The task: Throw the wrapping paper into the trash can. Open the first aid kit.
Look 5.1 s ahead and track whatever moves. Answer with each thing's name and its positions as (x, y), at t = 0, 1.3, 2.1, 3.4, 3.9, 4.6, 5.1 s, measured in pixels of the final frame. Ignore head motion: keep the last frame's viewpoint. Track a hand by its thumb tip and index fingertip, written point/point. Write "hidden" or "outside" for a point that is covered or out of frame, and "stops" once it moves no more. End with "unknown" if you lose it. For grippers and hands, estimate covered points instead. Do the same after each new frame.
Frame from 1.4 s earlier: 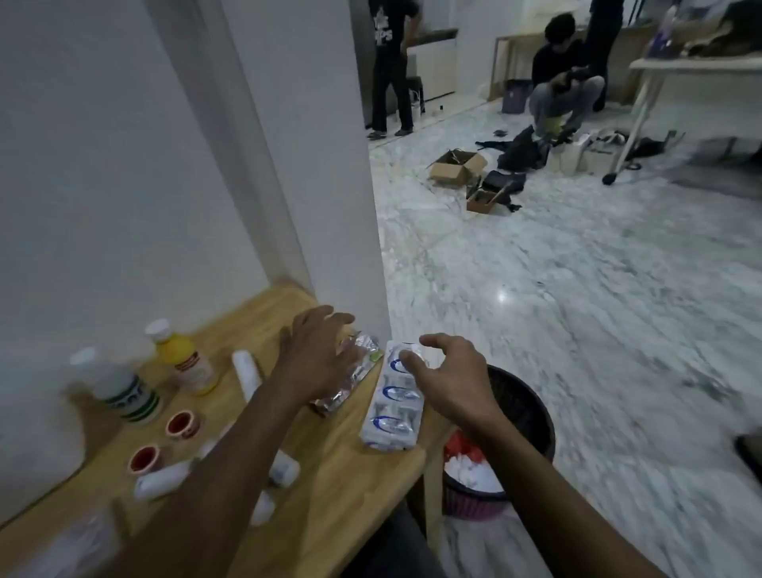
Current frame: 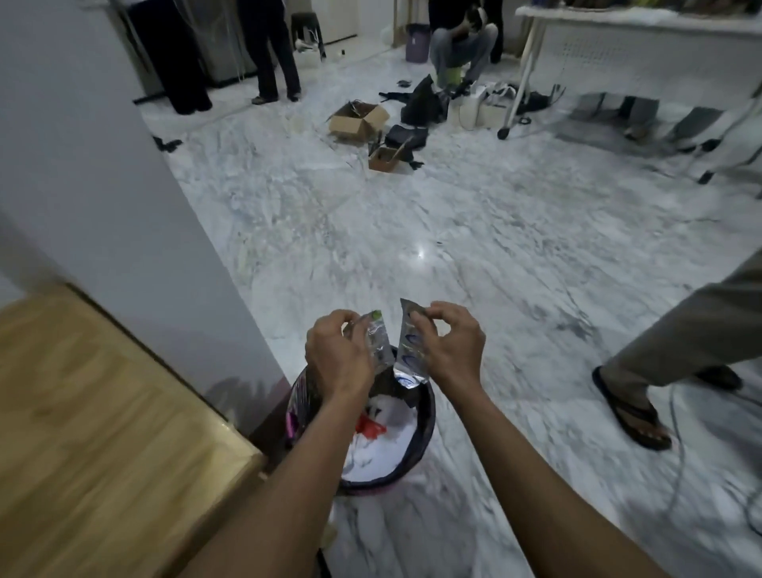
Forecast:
silver foil wrapper with green mark: (377, 342) (368, 442) hidden hidden hidden hidden hidden
silver foil wrapper with blue ovals: (412, 346) (378, 421) hidden hidden hidden hidden hidden
left hand: (364, 312)/(359, 321) (357, 366)/(340, 359) outside unknown
right hand: (413, 313)/(416, 316) (379, 364)/(391, 349) (15, 311)/(12, 346) outside outside unknown

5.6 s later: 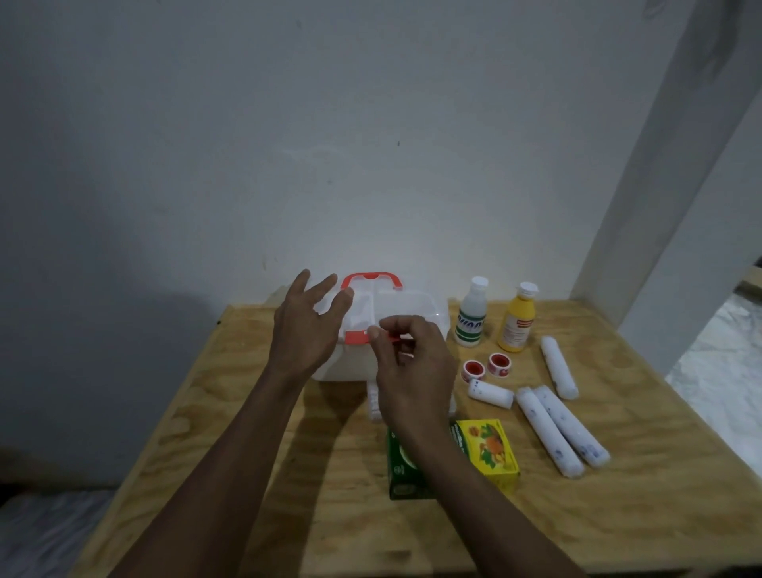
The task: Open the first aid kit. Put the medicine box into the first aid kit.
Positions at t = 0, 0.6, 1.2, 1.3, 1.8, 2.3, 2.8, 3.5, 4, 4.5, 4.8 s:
white first aid kit with clear lid and red latch: (371, 330) (369, 329) (368, 327) (372, 324) (377, 312) stops
green and yellow OB Herbal medicine box: (458, 456) (458, 456) (458, 456) (458, 456) (458, 456) (458, 456) (458, 456) (458, 456) (453, 459) (452, 449) (465, 335)
left hand: (347, 286)/(332, 271) (337, 282)/(314, 265) (297, 272)/(302, 277) (324, 277)/(309, 275) (361, 299)/(330, 280) (358, 302)/(333, 281) (358, 302)/(334, 285) (357, 304)/(334, 292) stops
right hand: (374, 326)/(381, 319) (378, 323)/(380, 311) (377, 247)/(383, 238) (376, 216)/(384, 208) (381, 162)/(394, 151) (391, 166)/(390, 157) (392, 169)/(396, 153) (429, 302)/(430, 279) (475, 490)/(463, 411) (474, 475)/(464, 405) (484, 353)/(476, 298)

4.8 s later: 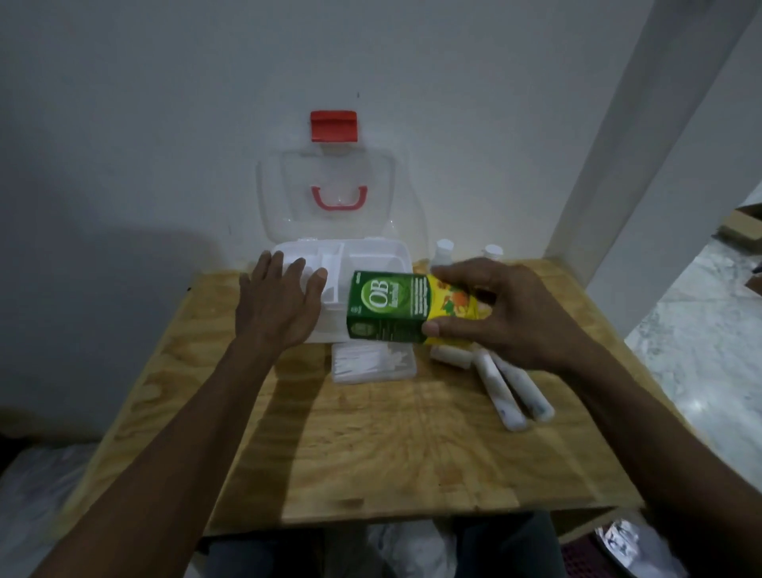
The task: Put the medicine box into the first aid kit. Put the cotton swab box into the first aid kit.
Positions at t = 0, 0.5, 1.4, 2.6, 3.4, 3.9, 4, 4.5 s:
green and yellow OB Herbal medicine box: (414, 306) (397, 253) (361, 287) (358, 300) (346, 300) (347, 298) stops
right hand: (428, 326)/(428, 269) (401, 252)/(405, 209) (355, 292)/(360, 263) (360, 264)/(350, 254) (330, 264)/(328, 230) (332, 259)/(328, 230) (332, 259)/(328, 230) (351, 256)/(350, 228)

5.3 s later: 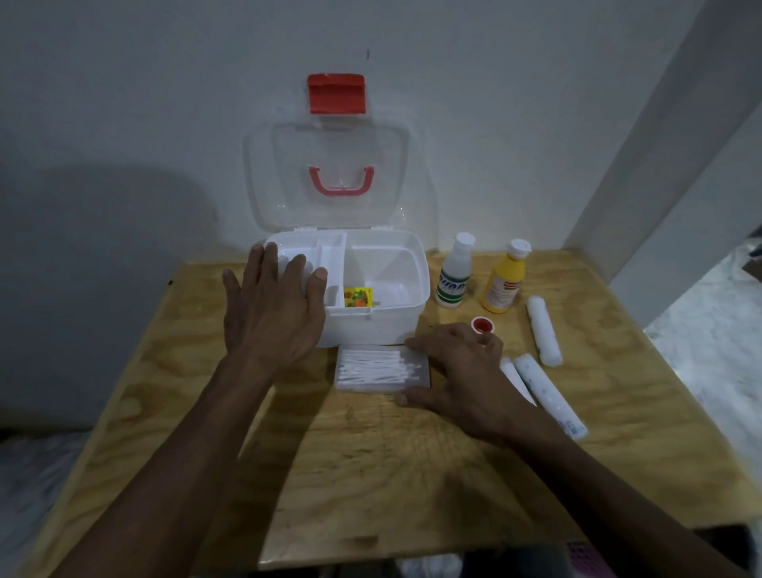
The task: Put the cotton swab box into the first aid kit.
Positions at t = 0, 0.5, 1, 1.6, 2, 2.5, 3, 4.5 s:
clear cotton swab box: (382, 368) (405, 336) (400, 251) (376, 261) (368, 271) (364, 274) (360, 278) (357, 278)
right hand: (396, 392)/(406, 337) (429, 367)/(429, 302) (409, 257)/(418, 207) (376, 274)/(382, 227) (361, 286)/(367, 242) (370, 267)/(356, 238) (346, 251)/(347, 213) (340, 246)/(345, 214)

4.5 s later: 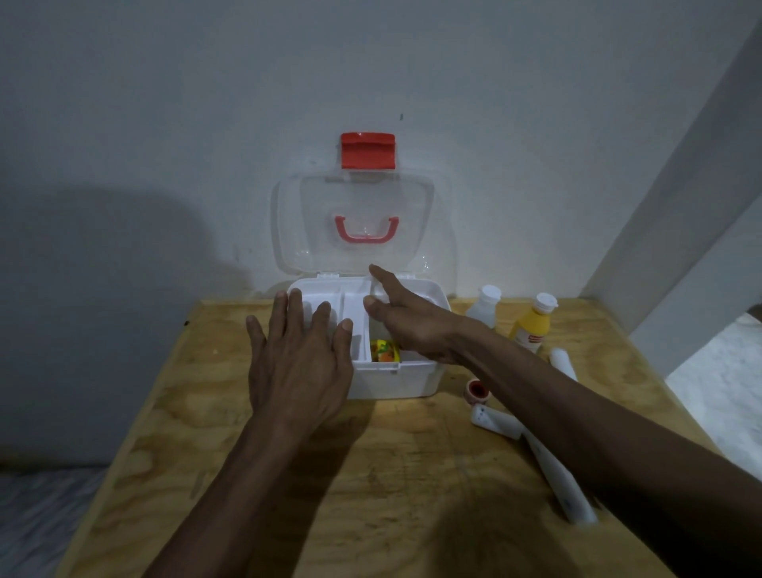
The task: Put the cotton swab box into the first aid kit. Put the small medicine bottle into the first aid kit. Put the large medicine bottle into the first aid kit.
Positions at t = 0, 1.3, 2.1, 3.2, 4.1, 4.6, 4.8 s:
small red and white tape roll: (477, 391) (486, 388) (495, 386) (301, 297) (300, 310) stops
small red and white tape roll: hidden (511, 383) (531, 379) (325, 284) (326, 298) stops
left hand: (345, 324)/(325, 296) (501, 388)/(489, 385) (507, 385)/(498, 385) (303, 292)/(301, 293) (313, 303)/(302, 297) (414, 295)/(391, 263) (513, 298)/(489, 261)
right hand: (367, 296)/(370, 263) (512, 380)/(510, 381) (530, 383)/(529, 380) (314, 285)/(320, 278) (316, 293)/(322, 288) (473, 281)/(479, 260) (569, 288)/(580, 267)

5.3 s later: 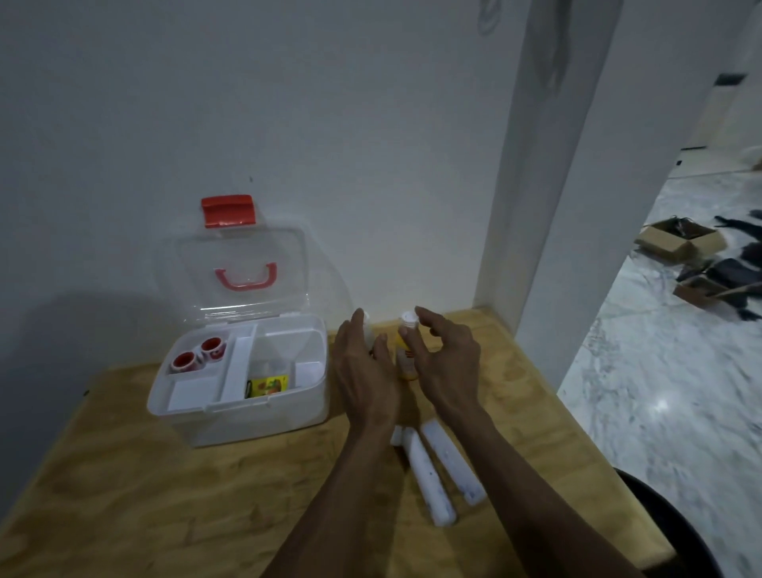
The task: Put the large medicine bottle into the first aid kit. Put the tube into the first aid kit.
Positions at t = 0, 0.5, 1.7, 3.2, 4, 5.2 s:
white medicine bottle with green label: (367, 336) (368, 339) (278, 329) (289, 352) stops
yellow medicine bottle with white cap: (408, 346) (408, 347) (303, 332) (306, 356) stops
left hand: (375, 333)/(356, 310) (374, 328)/(367, 313) (275, 298)/(269, 283) (293, 320)/(291, 314) (285, 325)/(287, 311) (379, 436)/(381, 433)
right hand: (404, 327)/(417, 308) (403, 328)/(413, 310) (293, 307)/(301, 293) (295, 336)/(301, 326) (292, 340)/(300, 324) (436, 447)/(448, 457)

